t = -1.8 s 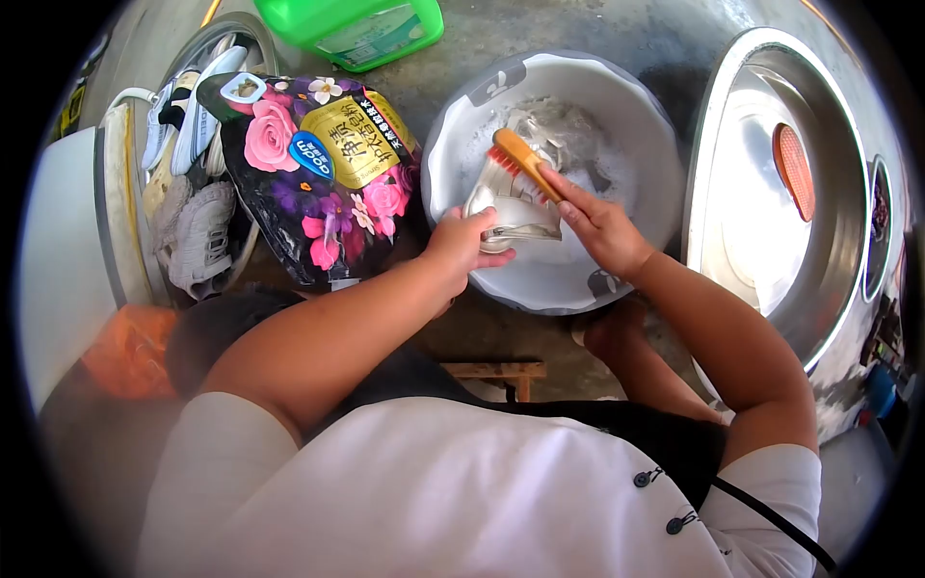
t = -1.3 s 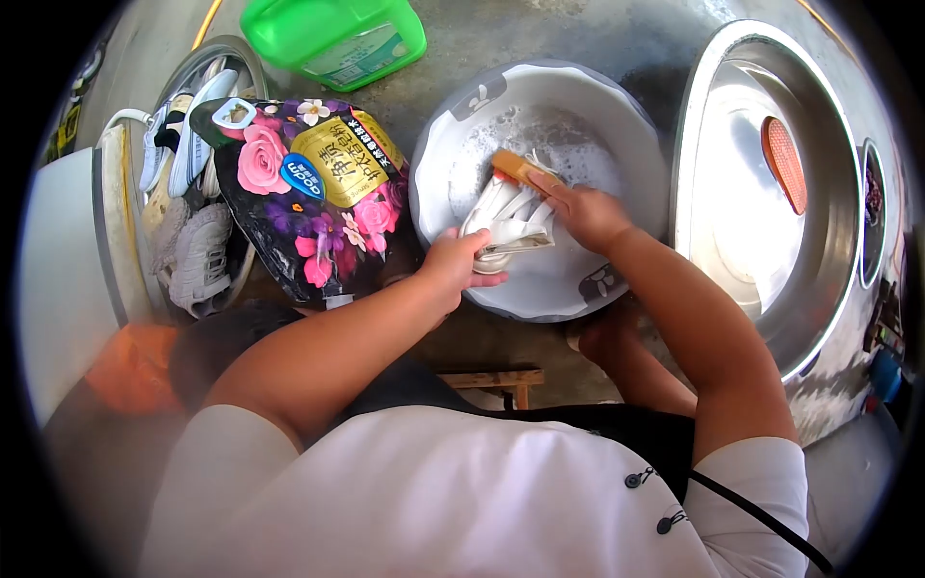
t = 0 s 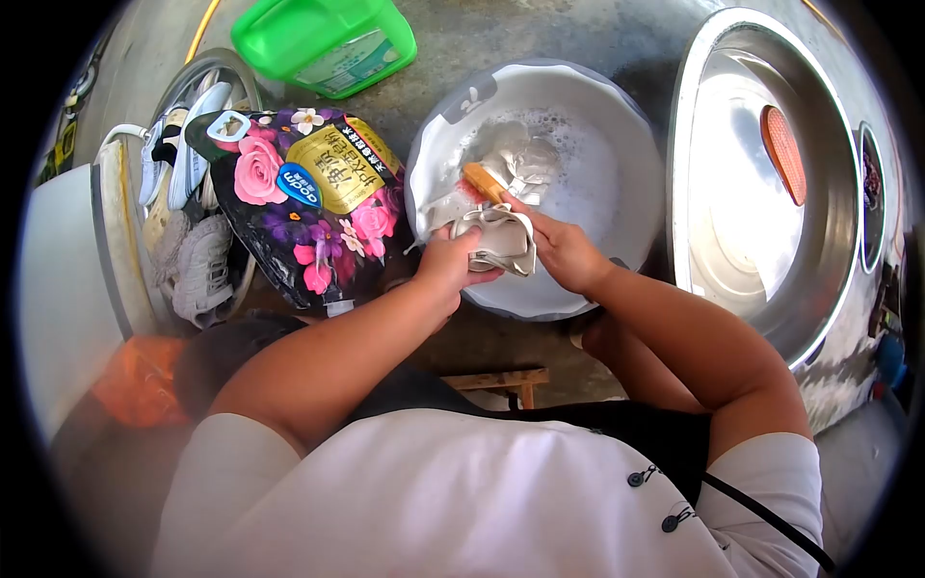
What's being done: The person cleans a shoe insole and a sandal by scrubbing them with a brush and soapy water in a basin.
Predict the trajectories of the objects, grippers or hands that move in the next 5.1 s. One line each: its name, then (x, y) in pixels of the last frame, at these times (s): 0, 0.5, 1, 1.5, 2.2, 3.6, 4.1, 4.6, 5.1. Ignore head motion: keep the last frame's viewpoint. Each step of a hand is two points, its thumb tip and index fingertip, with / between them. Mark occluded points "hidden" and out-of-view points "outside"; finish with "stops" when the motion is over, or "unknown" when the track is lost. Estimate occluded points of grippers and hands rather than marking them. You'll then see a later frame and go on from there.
white strappy sandal: (487, 231) (497, 225) (503, 203) (496, 195) (496, 200) (505, 198) (543, 170) (662, 233) (622, 211)
wooden scrub brush with red and white bristles: (496, 195) (510, 195) (546, 164) (547, 146) (537, 157) (564, 154) (663, 192) (811, 295) (832, 286)
left hand: (478, 226)/(477, 229) (477, 226)/(477, 230) (474, 221)/(476, 226) (469, 214)/(472, 218) (473, 214)/(477, 222) (473, 217)/(475, 223) (482, 207)/(471, 166) (460, 312)/(489, 175) (508, 183)/(537, 190)
right hand: (525, 229)/(506, 192) (532, 229)/(522, 204) (557, 203)/(554, 181) (549, 181)/(552, 150) (551, 188)/(544, 160) (558, 177)/(553, 146) (642, 199)/(641, 184) (860, 252)/(812, 207) (840, 238)/(808, 190)

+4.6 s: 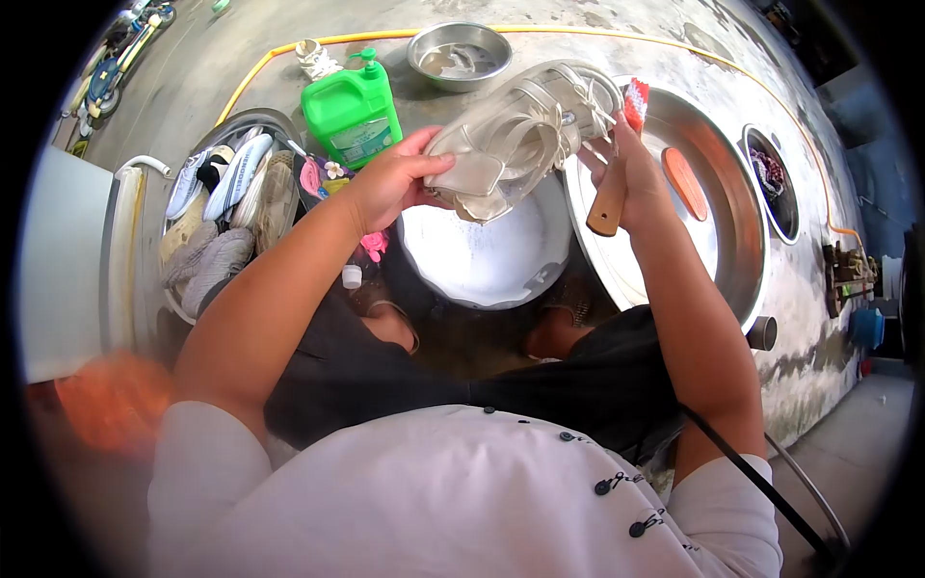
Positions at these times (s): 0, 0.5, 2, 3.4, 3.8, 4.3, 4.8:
white strappy sandal: (517, 137) (512, 155) (504, 191) (500, 196) (505, 198) (503, 160) (507, 166)
wooden scrub brush with red and white bristles: (620, 156) (601, 128) (578, 154) (573, 158) (578, 158) (577, 149) (584, 135)
left hand: (451, 152)/(457, 134) (464, 167)/(479, 178) (484, 230)/(480, 229) (471, 176)/(473, 175) (472, 170)/(479, 170) (464, 178)/(465, 152) (472, 195)/(490, 155)
right hand: (613, 113)/(600, 124) (571, 101)/(577, 109) (565, 133)/(562, 138) (562, 141)/(553, 145) (571, 143)/(562, 147) (578, 124)/(551, 128) (575, 146)/(557, 131)

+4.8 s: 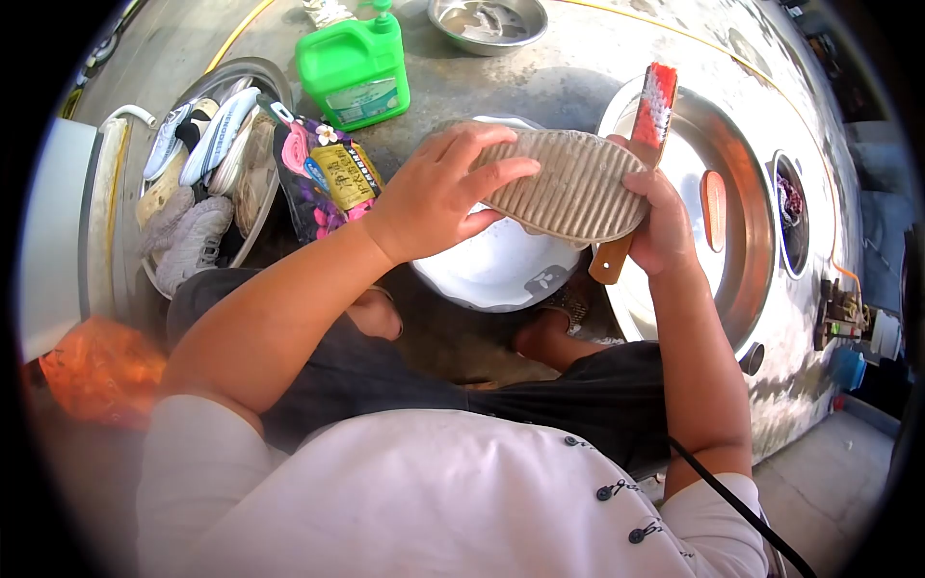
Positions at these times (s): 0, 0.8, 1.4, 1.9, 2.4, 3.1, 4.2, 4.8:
white strappy sandal: (542, 182) (490, 180) (490, 161) (485, 173) (483, 172) (509, 125) (471, 91) (513, 139)
wooden scrub brush with red and white bristles: (640, 162) (548, 160) (507, 177) (484, 186) (558, 173) (621, 151) (582, 166) (542, 141)
left hand: (491, 210)/(525, 170) (466, 224)/(462, 152) (467, 210)/(446, 140) (468, 221)/(445, 146) (478, 185)/(445, 139) (427, 101)/(496, 132) (389, 85)/(452, 101) (435, 117)/(506, 139)
right hand: (630, 176)/(607, 144) (554, 192)/(551, 152) (526, 211)/(519, 166) (501, 227)/(486, 177) (565, 170)/(560, 131) (628, 156)/(628, 125) (604, 208)/(588, 147) (548, 202)/(544, 159)

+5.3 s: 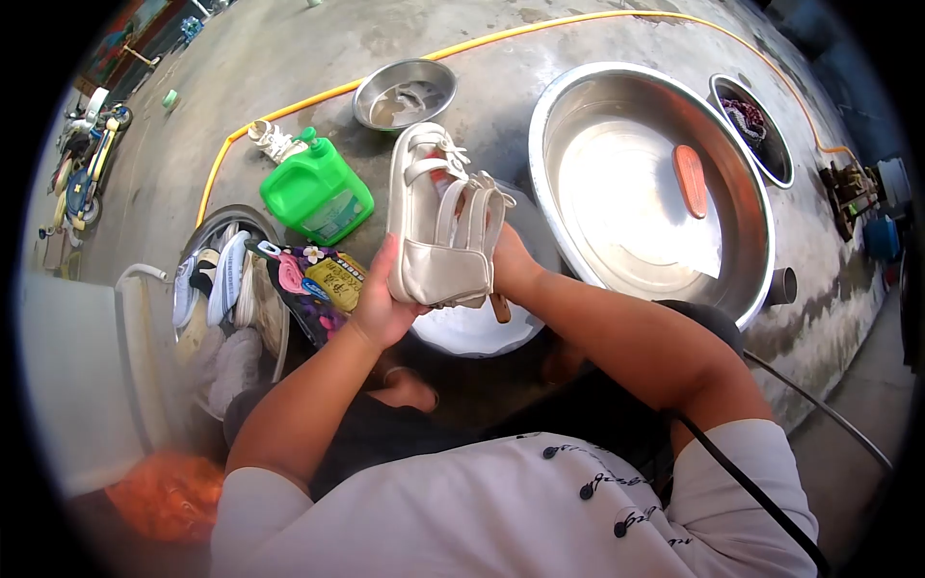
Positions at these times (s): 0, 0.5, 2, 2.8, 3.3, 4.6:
white strappy sandal: (442, 220) (439, 210) (401, 215) (434, 225) (422, 205) (478, 243)
wooden scrub brush with red and white bristles: (462, 210) (454, 194) (445, 261) (474, 214) (450, 217) (492, 114)
left hand: (386, 234)/(431, 232) (378, 234)/(428, 229) (348, 220)/(395, 229) (383, 222)/(439, 242) (366, 217)/(426, 236) (405, 245)/(466, 251)
right hand: (448, 238)/(449, 216) (466, 201)/(449, 197) (466, 278)/(452, 247) (509, 233)/(493, 215) (491, 241)/(475, 219) (524, 186)/(513, 176)

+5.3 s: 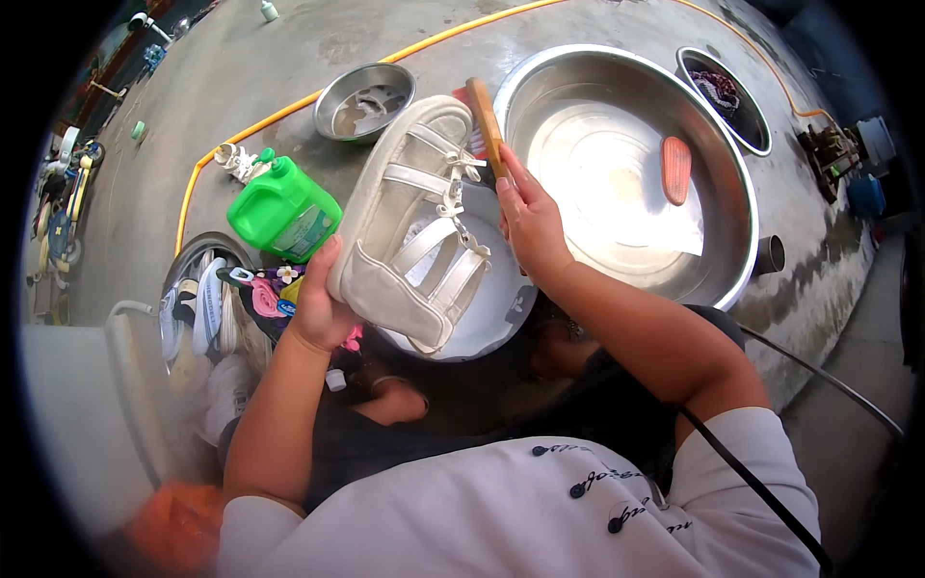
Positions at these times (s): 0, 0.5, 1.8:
white strappy sandal: (426, 246) (420, 243) (176, 372)
wooden scrub brush with red and white bristles: (490, 142) (486, 203) (613, 97)
right hand: (501, 184)/(501, 153) (500, 206)/(486, 192) (604, 90)/(608, 86)

